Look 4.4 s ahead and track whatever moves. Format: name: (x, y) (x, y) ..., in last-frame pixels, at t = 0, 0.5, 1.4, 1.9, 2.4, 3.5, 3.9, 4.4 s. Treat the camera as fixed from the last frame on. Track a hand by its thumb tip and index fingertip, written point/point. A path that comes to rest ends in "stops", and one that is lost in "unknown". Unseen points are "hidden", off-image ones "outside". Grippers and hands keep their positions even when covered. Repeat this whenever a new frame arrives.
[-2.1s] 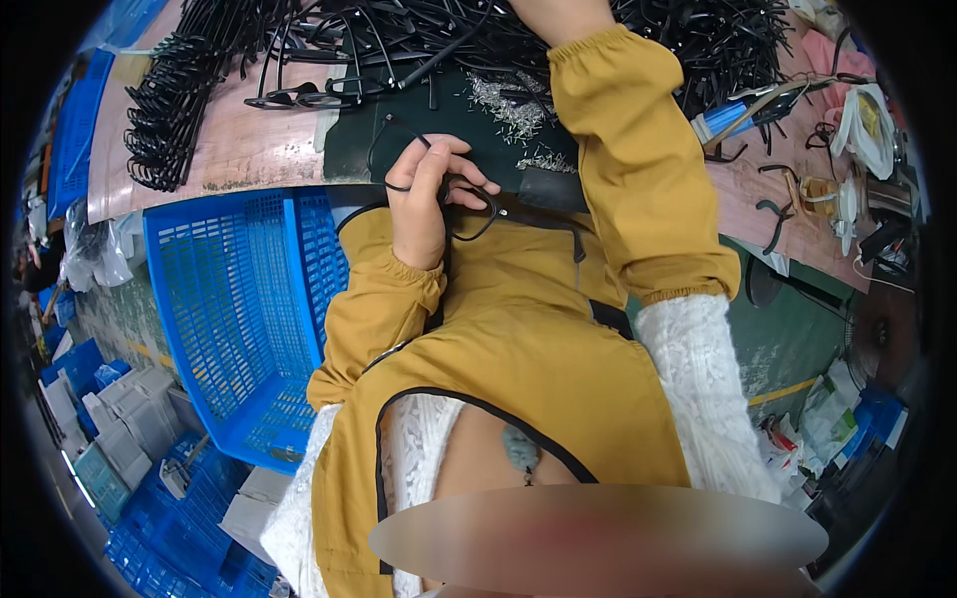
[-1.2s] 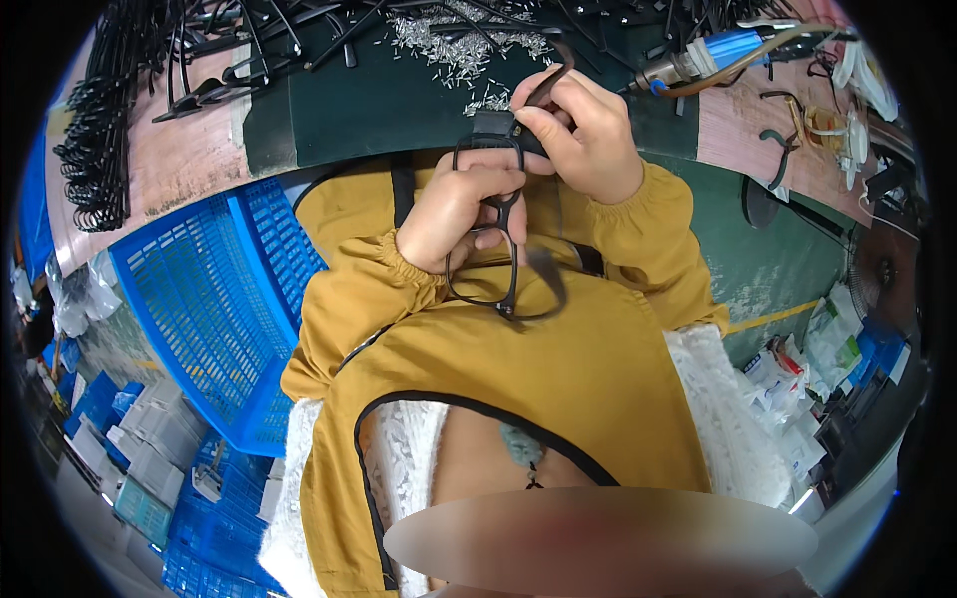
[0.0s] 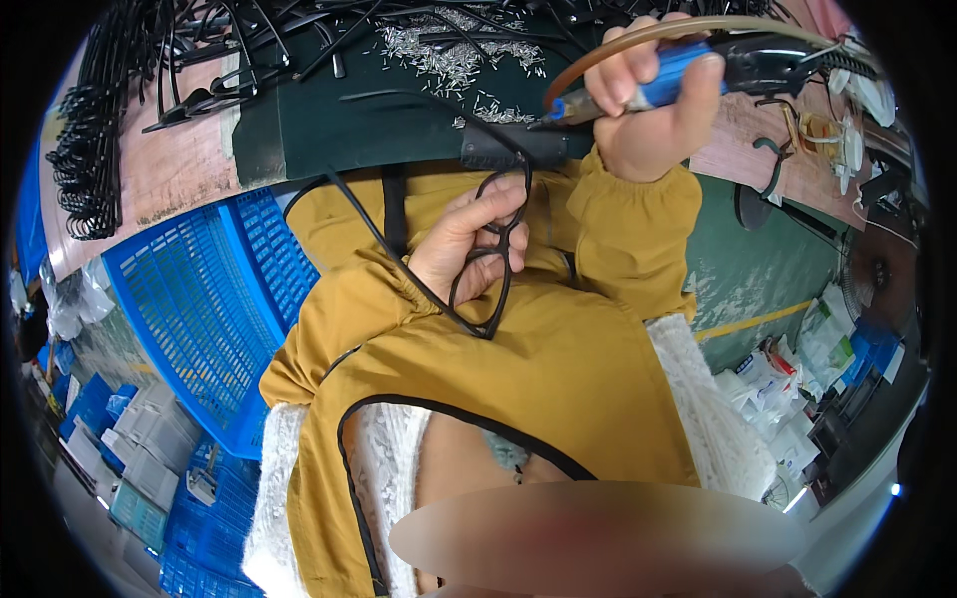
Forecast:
black eyeglass frame front: (498, 242) (470, 204) (462, 215) (503, 243) (498, 242) (498, 239) (447, 181) (475, 206)
black temple arm: (434, 102) (417, 72) (396, 84) (427, 104) (425, 119) (431, 99) (404, 34) (580, 217)
blue and black electric screwdriver: (676, 75) (699, 70) (681, 66) (691, 97) (655, 134) (682, 124) (683, 59) (652, 68)
left hand: (514, 186)/(530, 186) (495, 144)/(514, 121) (471, 153)/(502, 155) (522, 181)/(532, 181) (516, 186)/(529, 186) (517, 182)/(532, 180) (459, 152)/(496, 115) (498, 187)/(509, 161)
right hand: (730, 58)/(677, 17) (752, 65)/(704, 29) (725, 53)/(686, 36) (742, 100)/(700, 57) (681, 137)/(640, 108) (714, 110)/(691, 52) (728, 41)/(685, 21) (705, 31)/outside

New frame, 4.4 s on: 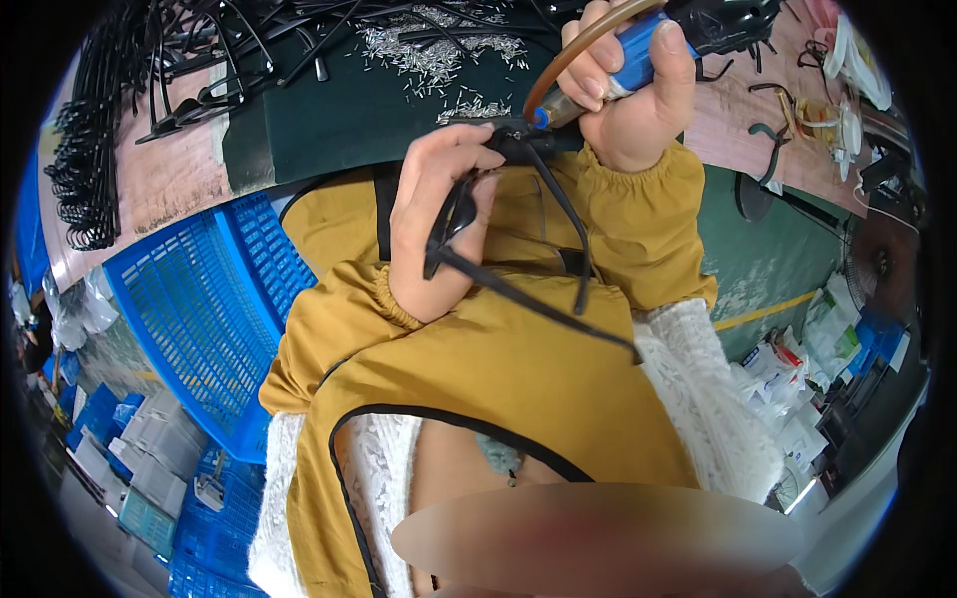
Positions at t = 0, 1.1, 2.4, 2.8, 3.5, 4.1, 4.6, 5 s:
black eyeglass frame front: (461, 202) (409, 178) (448, 215) (460, 225) (492, 237) (462, 240) (472, 232) (474, 237)
black temple arm: (568, 209) (479, 164) (543, 161) (540, 163) (572, 228) (566, 205) (526, 160) (558, 172)
blue and black electric screwdriver: (636, 54) (670, 68) (670, 68) (670, 68) (647, 51) (637, 36) (637, 36) (662, 48)
left hand: (484, 182)/(492, 155) (429, 174)/(434, 130) (475, 200)/(481, 160) (468, 215)/(503, 168) (516, 225)/(523, 204) (466, 211)/(495, 186) (471, 213)/(499, 183) (479, 206)/(501, 183)
right hand: (685, 10)/outside (476, 232)/(475, 238) (564, 166)/(563, 195) (556, 178)/(558, 189) (706, 29)/outside (602, 101)/(600, 102) (532, 176)/(541, 177) (707, 35)/(680, 1)

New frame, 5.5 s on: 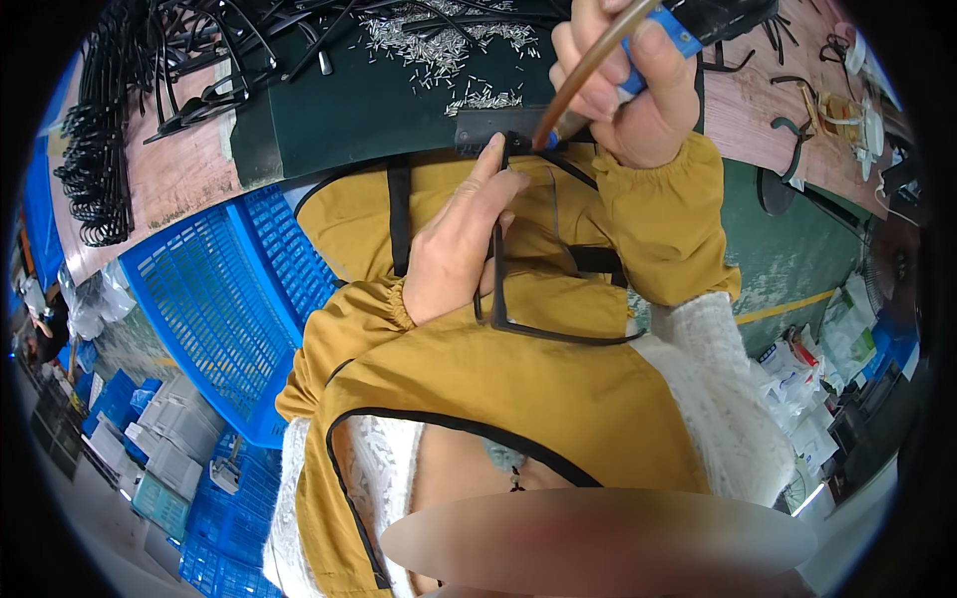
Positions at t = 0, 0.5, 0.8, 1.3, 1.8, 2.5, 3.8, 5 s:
black eyeglass frame front: (496, 239) (488, 238) (481, 240) (176, 264) (141, 179) hidden (191, 131) (191, 131)
blue and black electric screwdriver: (650, 52) (652, 41) (623, 26) (739, 44) (731, 27) (742, 32) stops
black eyeglass frame front: hidden hidden hidden hidden hidden hidden (439, 159) (339, 163)
black temple arm: hidden hidden hidden hidden hidden hidden (592, 86) (484, 190)
left hand: (492, 214)/(521, 176) (486, 218)/(514, 183) (479, 214)/(507, 186) (202, 235)/(185, 229) (151, 174)/(127, 182) outside (472, 137)/(445, 109) (289, 144)/(358, 113)
right hand: (648, 3)/outside outside outside (742, 4)/(736, 10) (731, 2)/outside (745, 94)/(751, 79) (537, 104)/(539, 91) (357, 22)/(272, 29)

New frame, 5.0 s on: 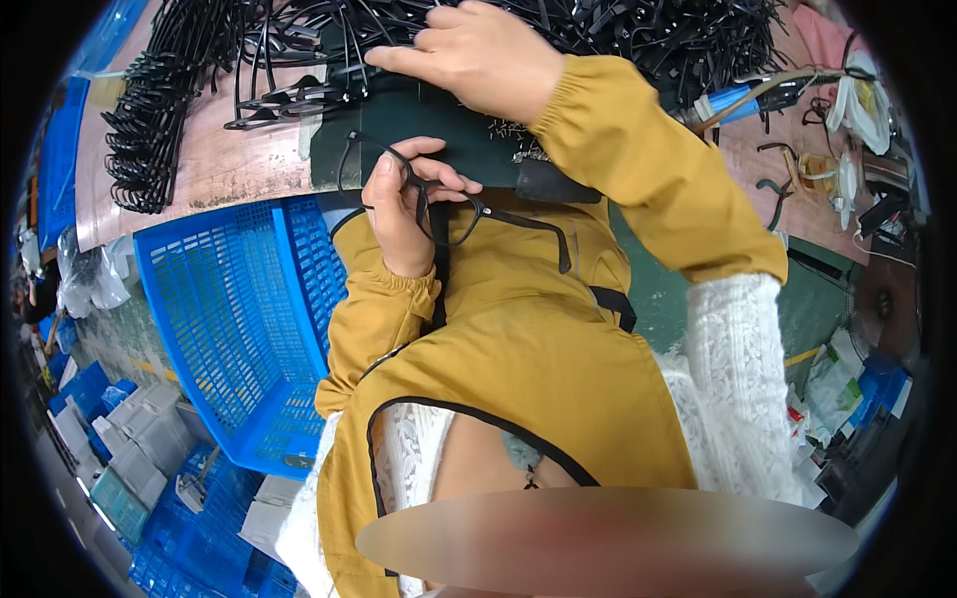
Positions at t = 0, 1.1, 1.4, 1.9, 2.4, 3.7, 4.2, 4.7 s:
blue and black electric screwdriver: (733, 103) (733, 103) (733, 103) (733, 103) (679, 101) (664, 95) (651, 116) (644, 109)
black eyeglass frame front: (416, 182) (527, 244) (533, 245) (533, 218) (530, 230) (521, 207) (515, 245) (513, 247)
black temple arm: (535, 224) (491, 316) (553, 351) (538, 378) (511, 353) (565, 313) (558, 359) (563, 367)
black temple arm: hidden (614, 144) (580, 139) (506, 197) (502, 136) (621, 217) (600, 223) (601, 234)
left hand: (378, 155)/(436, 144) (539, 216)/(572, 211) (541, 213)/(571, 215) (531, 166)/(531, 141) (532, 199)/(557, 200) (539, 196)/(543, 165) (525, 232)/(546, 214) (524, 234)/(543, 215)
right hand: (461, 68)/(401, 51) (562, 157)/(566, 148) (559, 159)/(561, 154) (765, 133)/(755, 116) (731, 85)/(695, 46) (684, 48)/(655, 51) (656, 85)/(632, 66) (638, 99)/(624, 98)

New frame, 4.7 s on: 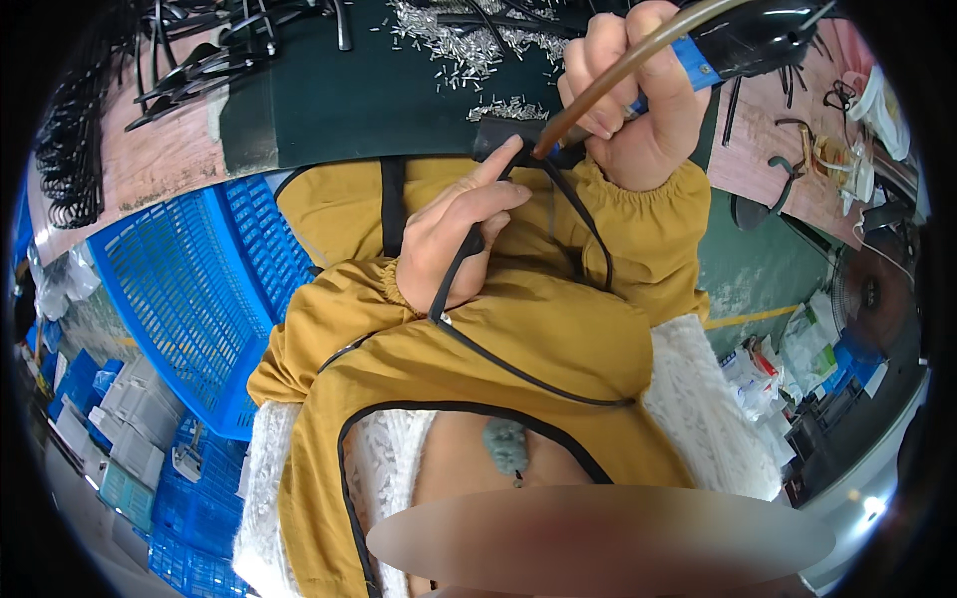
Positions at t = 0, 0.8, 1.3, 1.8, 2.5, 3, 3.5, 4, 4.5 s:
blue and black electric screwdriver: (673, 72) (774, 93) stops
black eyeglass frame front: (471, 239) hidden hidden hidden (163, 116) stops
black eyeglass frame front: hidden hidden hidden hidden hidden (522, 234) (458, 175) (479, 203) (406, 138)
black temple arm: hidden hidden hidden hidden (839, 234) (581, 89) (611, 139) (645, 124) (575, 126)
left hand: (487, 210)/(511, 192) (164, 83)/(133, 63) unknown
right hand: (664, 55)/(639, 49) (729, 59)/(740, 41) (697, 40)/(720, 33) (740, 65)/(753, 60) (804, 200)/(814, 182) (570, 102)/(556, 127) (571, 124)/(570, 109) (574, 123)/(581, 112) (552, 114)/(527, 57)

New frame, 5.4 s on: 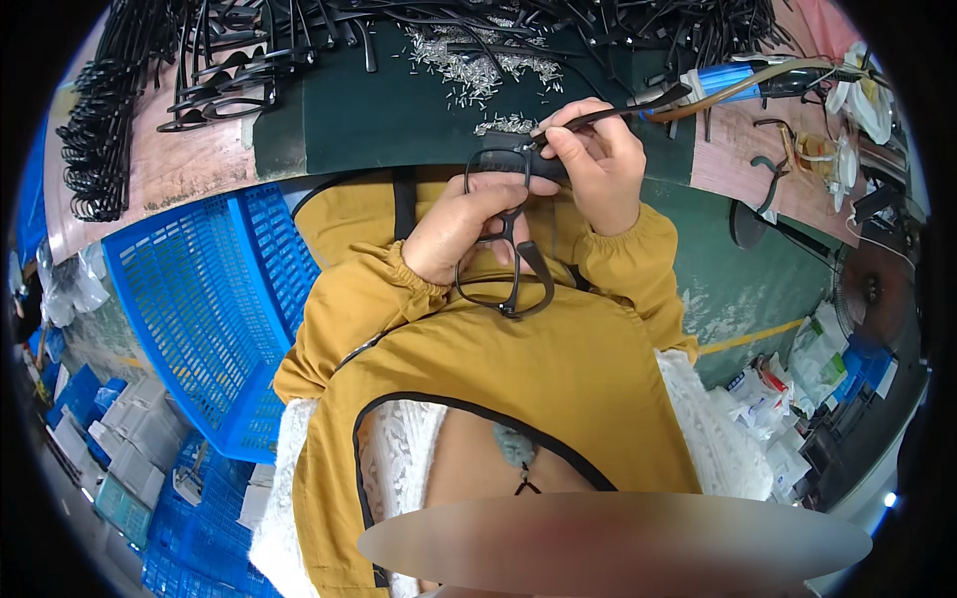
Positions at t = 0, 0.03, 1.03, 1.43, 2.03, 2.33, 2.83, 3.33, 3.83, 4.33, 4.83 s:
blue and black electric screwdriver: (725, 82) (725, 82) (694, 63) (681, 54) (666, 143) (656, 147) (683, 65) (664, 87) (660, 89) (629, 73) (735, 86)
black eyeglass frame front: (504, 224) (503, 224) (452, 198) (515, 246) (509, 248) (508, 248) (471, 226) (508, 225) (507, 243) (488, 242) (259, 233)
black temple arm: (538, 272) (538, 272) (455, 198) (497, 253) (496, 258) (493, 258) (475, 233) (589, 303) (568, 347) (552, 349) hidden
black temple arm: (606, 115) (605, 114) (327, 83) (457, 105) (442, 118) (444, 119) (370, 83) (541, 219) (587, 209) (583, 214) hidden
left hand: (516, 184)/(550, 191) (516, 184)/(550, 191) (450, 137)/(481, 121) (522, 188)/(539, 197) (526, 188)/(536, 193) (523, 187)/(536, 192) (466, 170)/(525, 168) (520, 202)/(534, 173) (507, 222)/(538, 187) (498, 215)/(528, 193) (300, 210)/(287, 186)
right hand: (548, 128)/(550, 120) (546, 128)/(548, 121) (742, 37)/(709, 13) (737, 33)/(690, 8) (726, 179)/(666, 95) (712, 175)/(651, 125) (735, 67)/(678, 35) (730, 68)/(654, 45) (715, 63)/(649, 23) (682, 41)/(632, 38) (765, 73)/(723, 49)

